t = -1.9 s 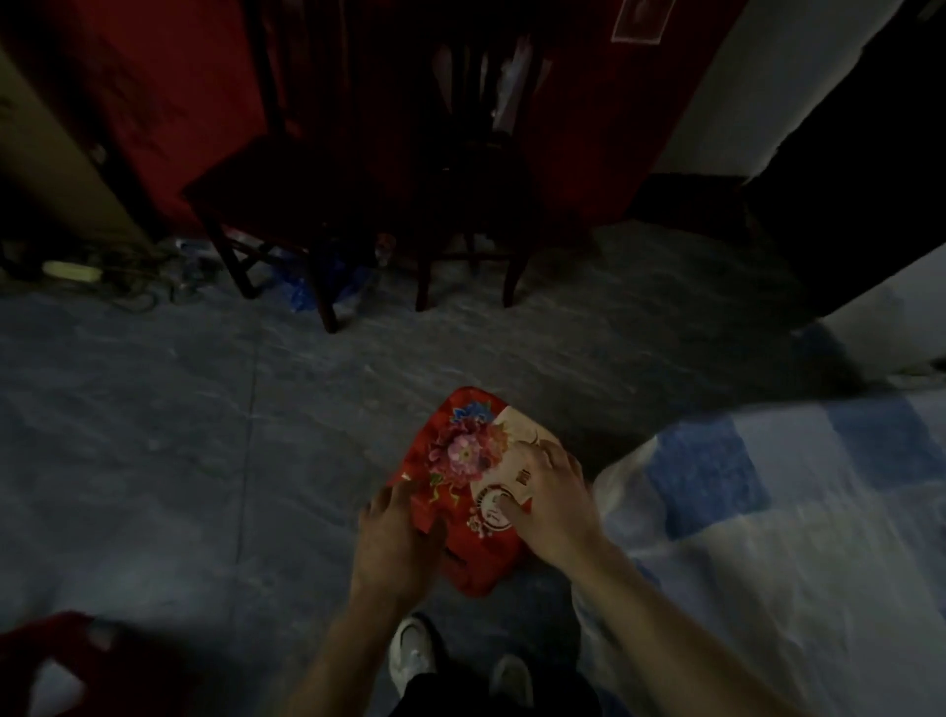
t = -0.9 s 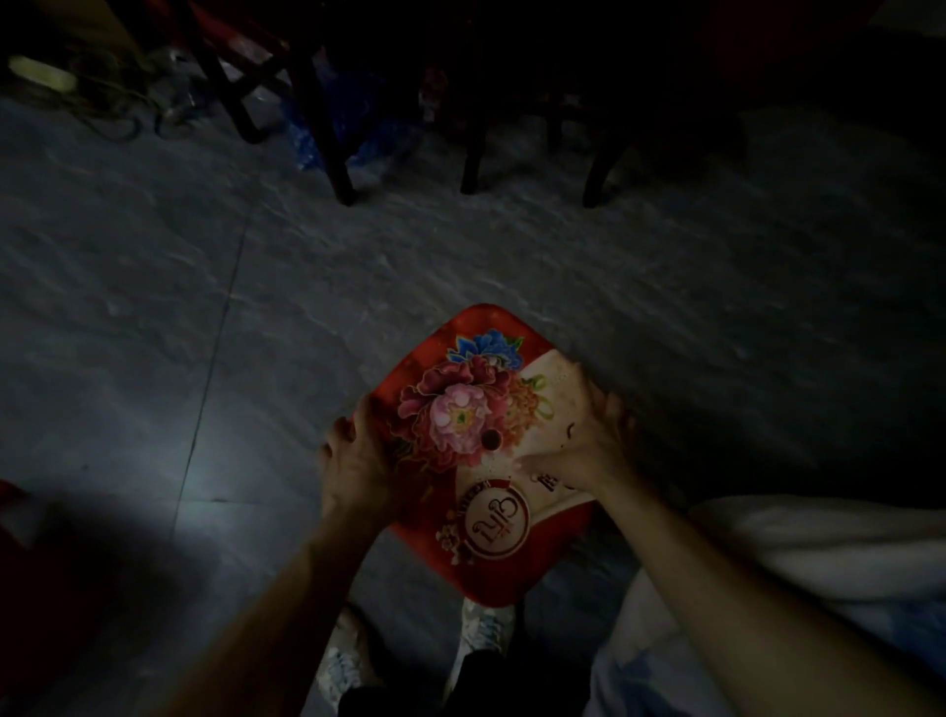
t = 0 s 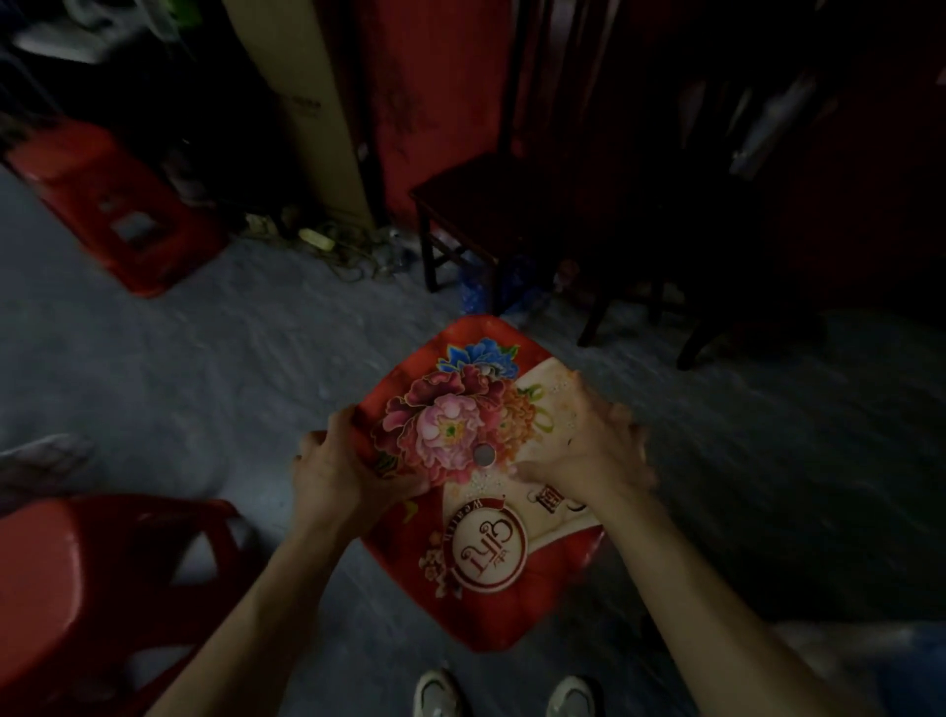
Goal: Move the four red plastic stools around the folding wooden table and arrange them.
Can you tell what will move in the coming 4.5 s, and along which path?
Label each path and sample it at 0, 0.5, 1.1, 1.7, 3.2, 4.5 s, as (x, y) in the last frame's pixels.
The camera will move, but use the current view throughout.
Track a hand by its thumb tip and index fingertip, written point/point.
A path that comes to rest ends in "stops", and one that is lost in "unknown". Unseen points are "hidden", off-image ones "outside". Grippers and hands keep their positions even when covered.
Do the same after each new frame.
red plastic stool with floral seat: (482, 473) (289, 415) (245, 267) (115, 204) (46, 325) (61, 394)
left hand: (432, 482)/(362, 414) (95, 452)/(4, 373) (100, 192)/outside outside outside outside
right hand: (503, 472)/(578, 366) (222, 395)/(338, 206) (207, 142)/(266, 34) outside outside outside

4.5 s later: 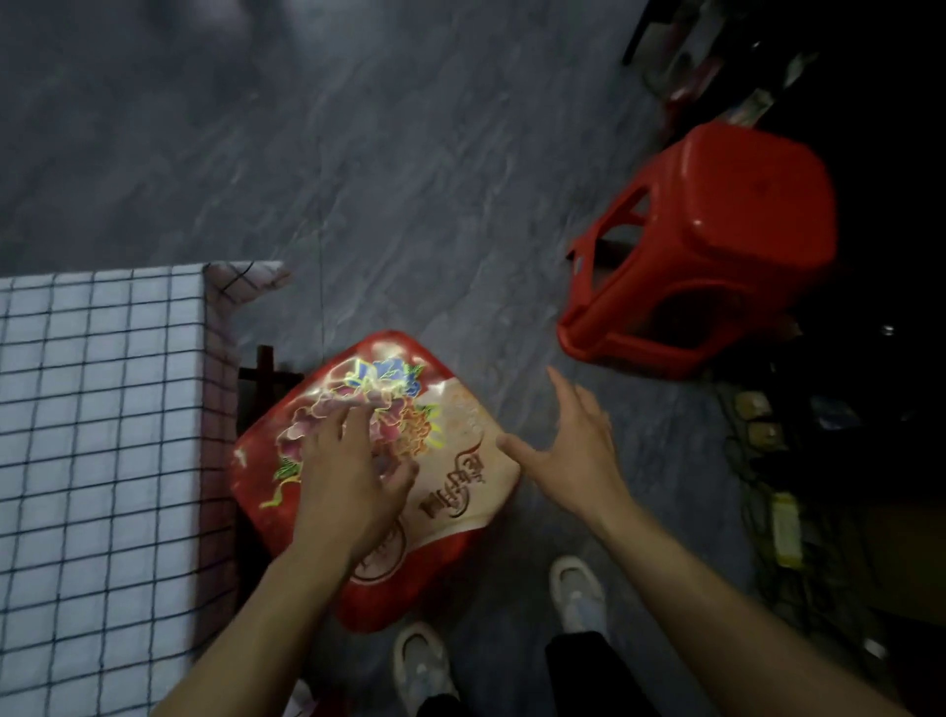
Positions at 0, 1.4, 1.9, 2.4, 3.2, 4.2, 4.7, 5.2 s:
red plastic stool with floral seat: (381, 470) (408, 407) stops
plain red plastic stool: (707, 248) (707, 248) (703, 251) (694, 247) outside outside outside outside
left hand: (416, 464)/(381, 407) (749, 185)/(711, 163) (745, 184)/(696, 146) (744, 175)/(697, 120) outside unknown
right hand: (497, 436)/(555, 365) (810, 191)/(841, 159) (781, 201)/(825, 163) (778, 180)/(829, 140) outside outside outside outside

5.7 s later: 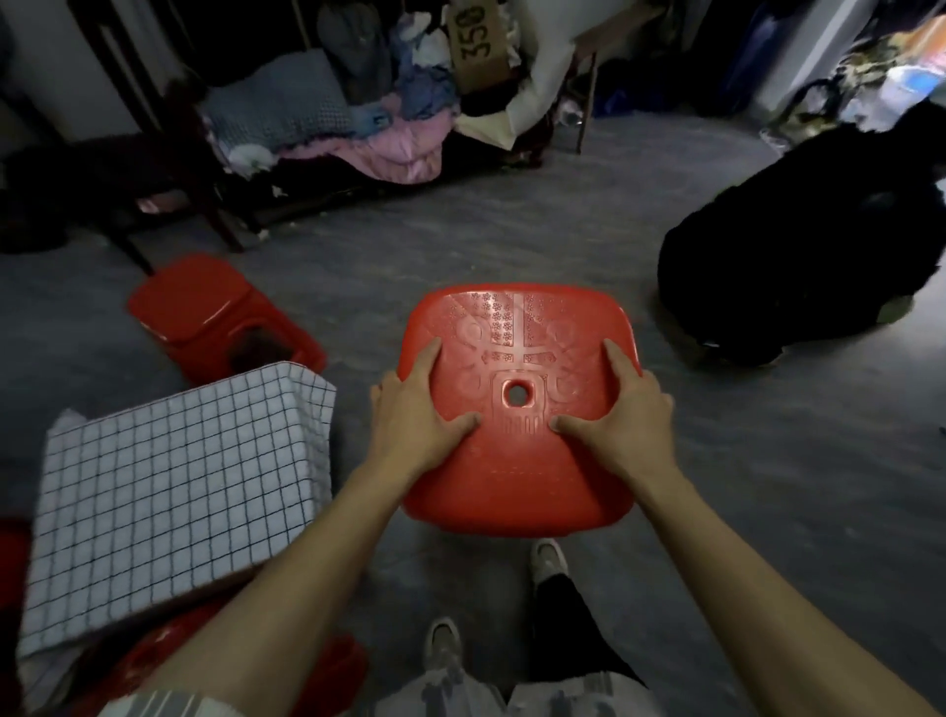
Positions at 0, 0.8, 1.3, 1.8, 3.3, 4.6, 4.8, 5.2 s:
plain red plastic stool: (519, 405) (436, 358) (422, 376) (411, 419) (407, 431) (418, 423) (419, 422) (414, 435)
left hand: (484, 414)/(431, 334) (408, 336)/(341, 304) (397, 350)/(337, 341) (395, 401)/(342, 407) (393, 423)/(341, 419) (393, 424)/(357, 398) (394, 423)/(355, 400) (380, 430)/(340, 409)
right hand: (548, 419)/(611, 336) (450, 321)/(461, 246) (427, 332)/(420, 281) (412, 380)/(393, 337) (406, 397)/(384, 355) (433, 408)/(434, 357) (432, 408)/(431, 357) (425, 418)/(424, 369)

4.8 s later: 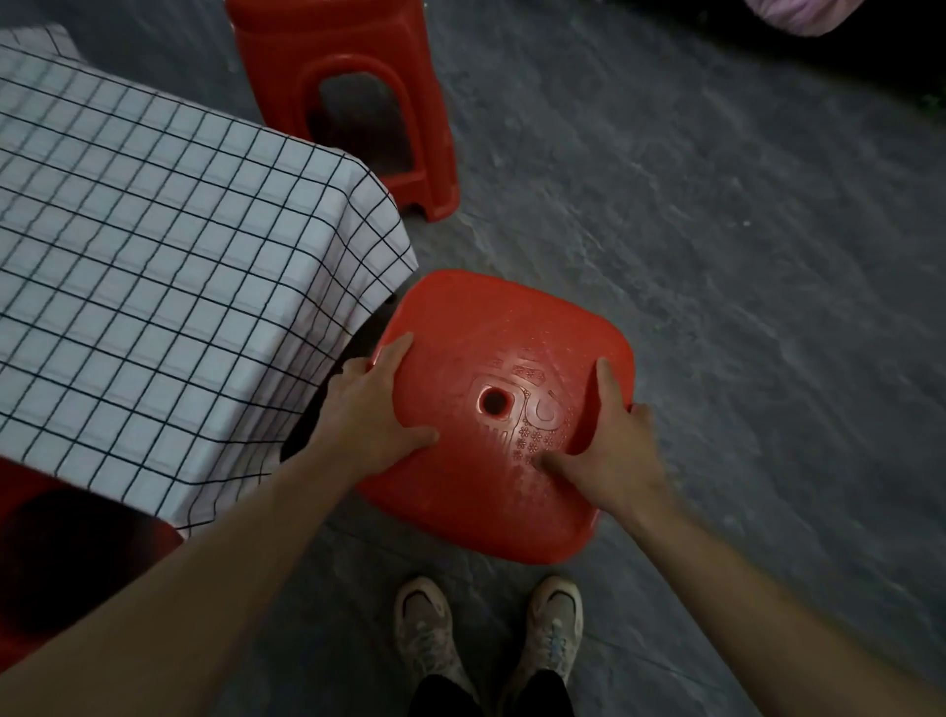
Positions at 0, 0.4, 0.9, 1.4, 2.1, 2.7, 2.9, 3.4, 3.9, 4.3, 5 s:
plain red plastic stool: (497, 411) (475, 424) (533, 432) (612, 457) (589, 453) (593, 464) (594, 462) (562, 463) stops
left hand: (440, 436)/(405, 329) (405, 428)/(367, 328) (478, 441)/(424, 349) (582, 468)/(527, 368) (563, 468)/(515, 382) (554, 488)/(502, 384) (531, 484)/(504, 387) (487, 509)/(408, 385) unknown
right hand: (532, 463)/(609, 356) (504, 473)/(577, 371) (565, 470)/(647, 390) (666, 497)/(749, 422) (655, 487)/(735, 405) (657, 503)/(739, 421) (657, 492)/(726, 428) (698, 522)/(790, 404) unknown

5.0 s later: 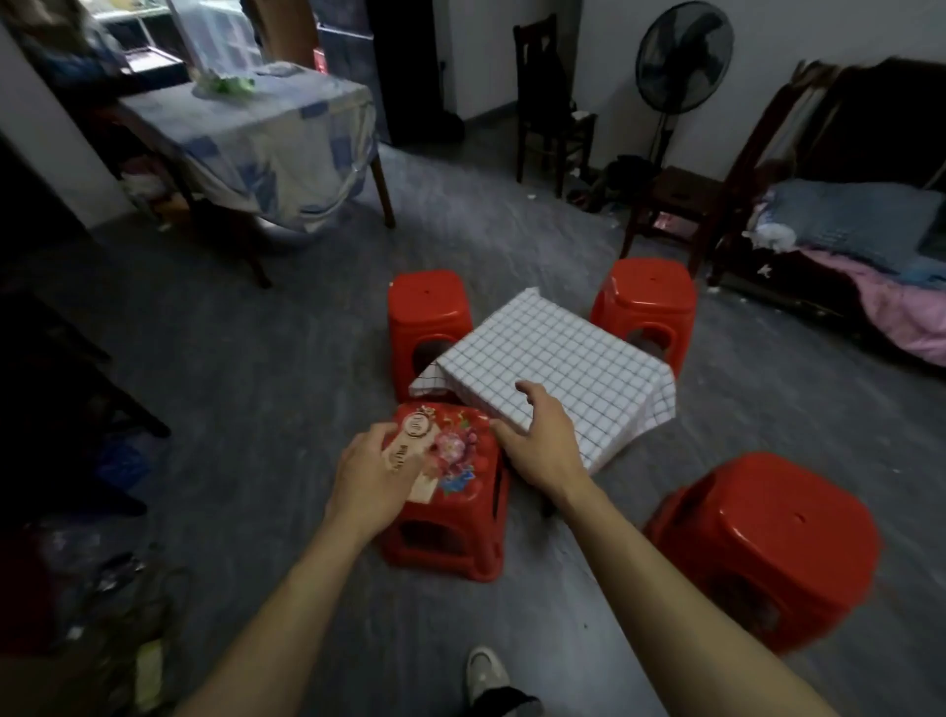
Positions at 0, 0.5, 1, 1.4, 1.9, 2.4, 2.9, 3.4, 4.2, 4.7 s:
left hand: (423, 457)/(398, 430) (344, 385)/(327, 365) (243, 322)/(243, 304) (248, 291)/(254, 277) (292, 236)/(300, 225) (383, 252)/(400, 246) (408, 266)/(431, 266) (415, 345)/(438, 345) (433, 421)/(466, 414) (429, 432)/(473, 420)
right hand: (491, 422)/(518, 382) (407, 356)/(432, 326) (305, 324)/(338, 298) (304, 297)/(337, 277) (338, 259)/(369, 251) (399, 269)/(430, 270) (386, 297)/(411, 310) (395, 376)/(418, 397) (420, 454)/(447, 485) (419, 457)/(446, 495)

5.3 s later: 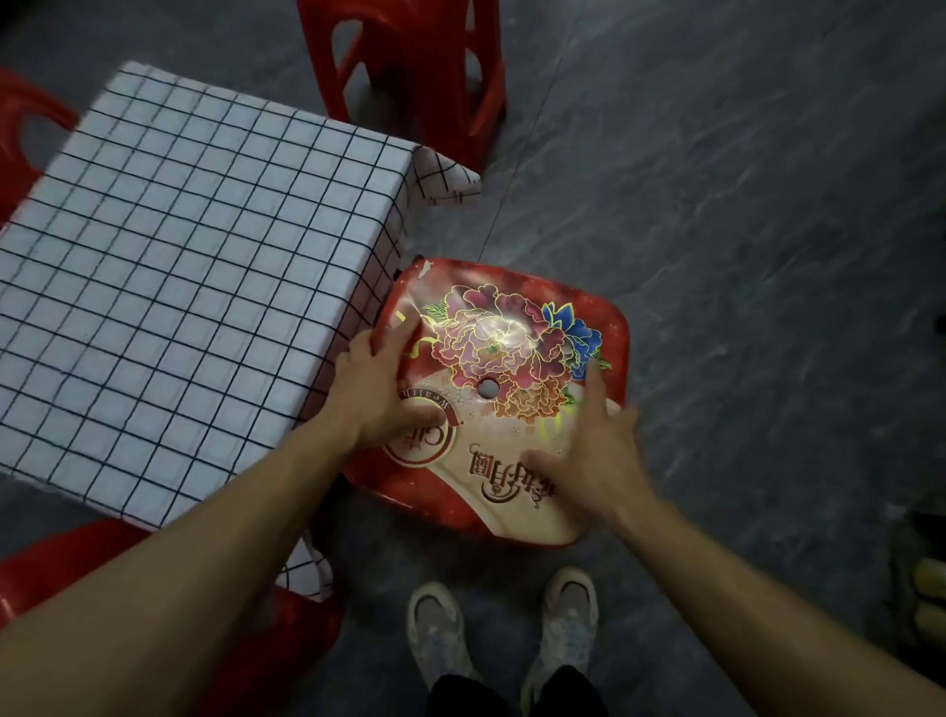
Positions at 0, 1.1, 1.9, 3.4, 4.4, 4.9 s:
red plastic stool with floral seat: (489, 399) (597, 421) (655, 438) (680, 436) (678, 528) (678, 528)
left hand: (445, 420)/(413, 313) (571, 444)/(518, 339) (625, 474)/(582, 356) (609, 456)/(596, 347) unknown
right hand: (519, 458)/(593, 358) (638, 481)/(726, 386) (698, 497)/(782, 393) (709, 478)/(819, 396) unknown

